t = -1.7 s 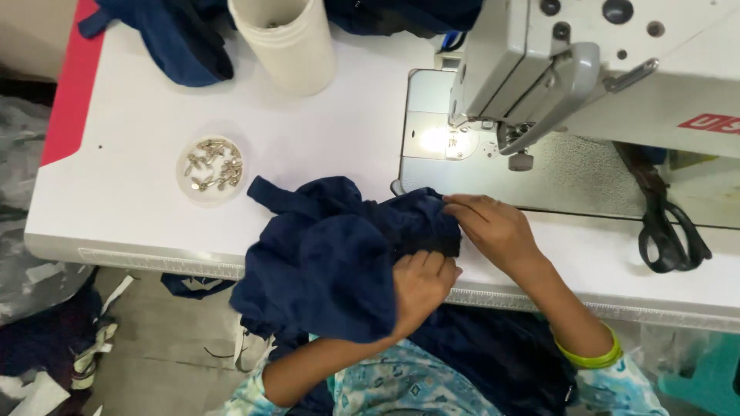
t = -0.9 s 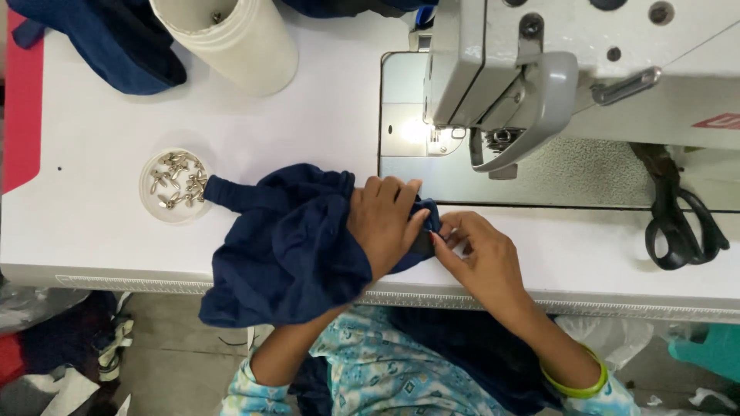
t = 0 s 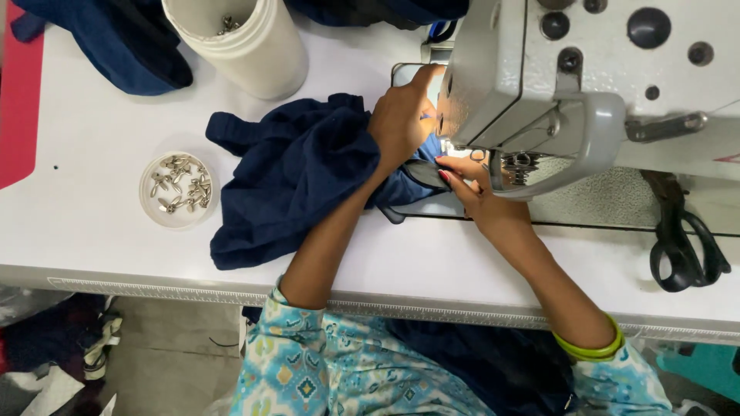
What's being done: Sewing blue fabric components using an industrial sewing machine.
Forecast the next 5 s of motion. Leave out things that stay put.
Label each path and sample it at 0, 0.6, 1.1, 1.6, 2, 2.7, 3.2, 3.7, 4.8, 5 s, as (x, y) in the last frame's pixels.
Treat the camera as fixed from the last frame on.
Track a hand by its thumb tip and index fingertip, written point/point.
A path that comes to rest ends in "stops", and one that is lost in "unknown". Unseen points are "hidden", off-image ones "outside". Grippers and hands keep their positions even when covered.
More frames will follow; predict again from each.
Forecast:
navy blue fabric piece with zipper: (306, 176) (310, 156) (315, 153) (310, 154) (312, 159) (321, 165) (315, 168) (307, 167) (320, 184) (316, 184)
left hand: (431, 119)/(438, 68) (438, 112)/(458, 57) (447, 107)/(466, 55) (429, 108)/(441, 74) (376, 247)/(390, 222) (159, 231)/(133, 220) (382, 221)/(401, 193) (411, 160)/(402, 162) (416, 246)/(424, 223) (415, 244)/(416, 236)
right hand: (444, 183)/(443, 162) (447, 182)/(450, 173) (446, 178)/(449, 171) (454, 173)/(458, 170) (451, 179)/(458, 177) (488, 391)/(484, 361) (517, 394)/(518, 378) (439, 214)/(441, 201) (453, 230)/(443, 219) (458, 225)/(442, 208)

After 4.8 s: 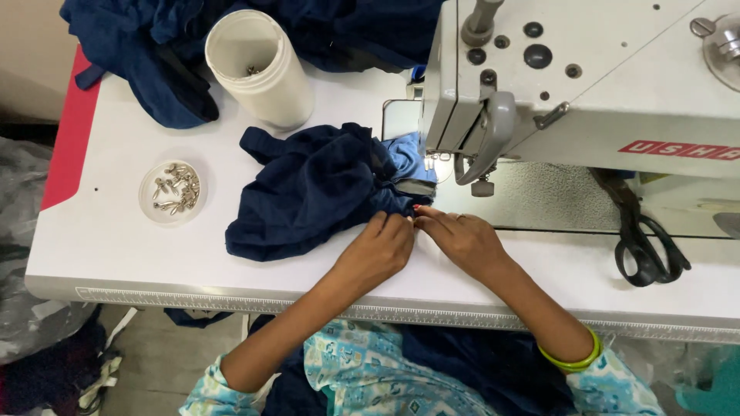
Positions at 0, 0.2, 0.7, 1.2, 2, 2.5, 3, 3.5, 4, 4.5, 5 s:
left hand: (400, 237)/(406, 216) (400, 236)/(400, 230) (417, 193)/(426, 184) (412, 182)/(415, 177) (404, 196)/(419, 183) (405, 181)/(412, 174) (392, 222)/(407, 192) (414, 204)/(419, 193) (417, 199)/(420, 188) (420, 187)/(422, 176) (409, 171)/(417, 162)
right hand: (432, 224)/(423, 214) (437, 222)/(423, 206) (431, 218)/(427, 208) (432, 214)/(420, 200) (426, 222)/(417, 209) (430, 190)/(426, 160) (457, 188)/(428, 174) (456, 203)/(427, 188) (452, 202)/(426, 185) (449, 196)/(430, 176) (447, 203)/(427, 188)

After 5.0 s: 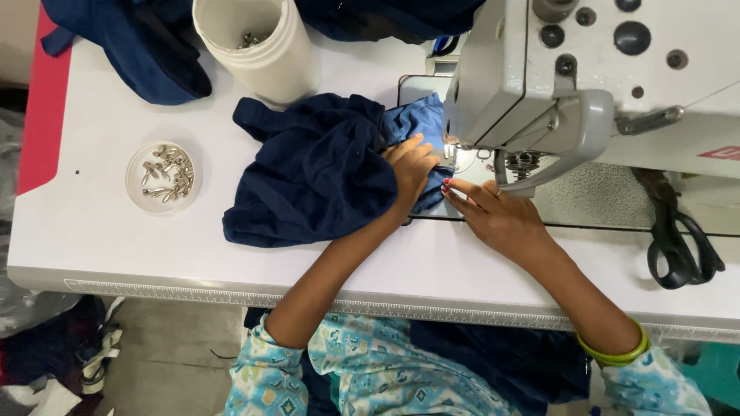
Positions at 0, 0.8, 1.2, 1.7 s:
navy blue fabric piece with zipper: (324, 169) (327, 161) (330, 159) (331, 156)
right hand: (469, 207)/(448, 191) (469, 213)/(450, 188) (471, 208)/(456, 183) (470, 205)/(456, 178)

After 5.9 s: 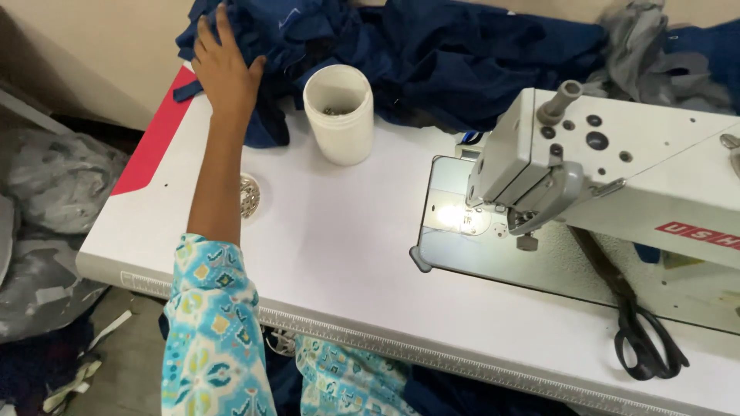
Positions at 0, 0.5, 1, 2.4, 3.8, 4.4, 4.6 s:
navy blue fabric piece with zipper: (249, 35) (259, 21) hidden hidden hidden hidden hidden
navy blue fabric piece with zipper: hidden hidden (358, 197) (420, 305) (460, 314) (431, 336) (448, 343)

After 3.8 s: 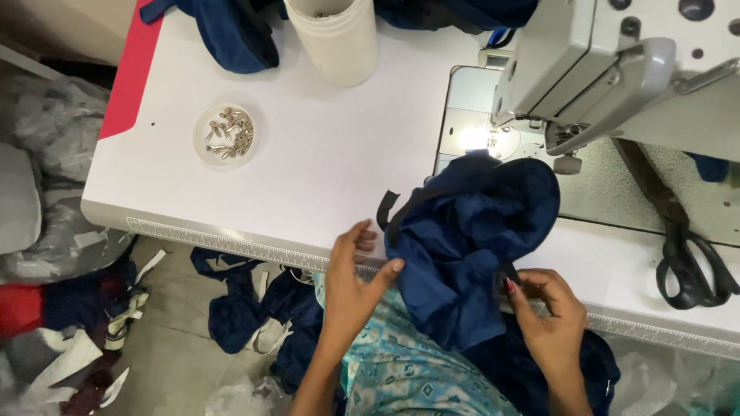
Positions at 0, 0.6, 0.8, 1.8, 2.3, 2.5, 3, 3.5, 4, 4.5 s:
navy blue fabric piece with zipper: (468, 243) (432, 265) (451, 271) (427, 209) (424, 199) (427, 281) (455, 232) (453, 231) stops
left hand: (400, 261)/(370, 222) (393, 242)/(408, 216) (414, 227)/(427, 203) (391, 180)/(419, 158) (411, 263)/(422, 238) (437, 295)/(459, 269) (460, 182)/(452, 174) (474, 208)/(471, 202) (469, 225)/(474, 223) (454, 227)/(452, 196)
right hand: (511, 283)/(516, 275) (490, 230)/(490, 219) (504, 205)/(499, 201) (462, 281)/(468, 248) (493, 294)/(485, 278) (480, 290)/(476, 245) (470, 210)/(481, 196) (518, 201)/(531, 210) (476, 239)/(493, 230) (479, 236)/(514, 196)

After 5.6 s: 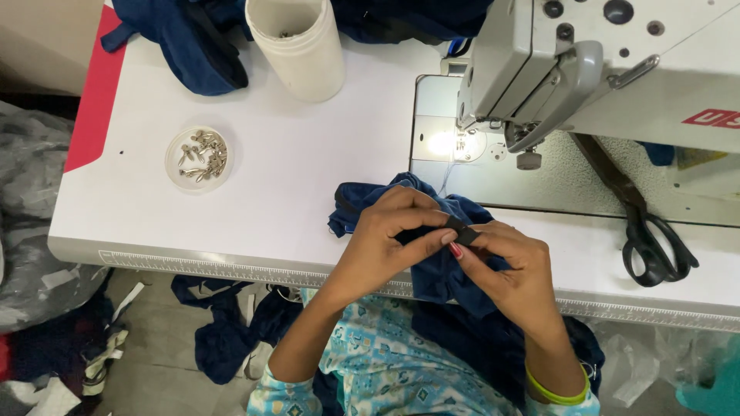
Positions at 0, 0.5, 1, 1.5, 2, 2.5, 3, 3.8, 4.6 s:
navy blue fabric piece with zipper: (428, 237) (423, 229) (439, 236) (443, 242) (435, 244) (434, 242) (427, 247) (416, 238) (428, 231)
large black-handled scissors: (637, 210) (637, 210) (637, 210) (639, 218) (550, 320) (530, 314) (660, 256) (608, 257) hidden
left hand: (449, 239)/(445, 222) (446, 238)/(447, 224) (435, 238)/(430, 236) (448, 247)/(442, 242) (452, 270)/(448, 260) (447, 288)/(448, 270) (450, 261)/(451, 248) (427, 231)/(426, 217) (170, 177)/(159, 171)
right hand: (460, 252)/(458, 240) (465, 250)/(462, 238) (620, 255)/(620, 231) (644, 255)/(662, 231) (575, 385)/(574, 350) (553, 377)/(566, 346) (645, 291)/(654, 296) (436, 225)/(438, 199) (421, 228)/(420, 220)

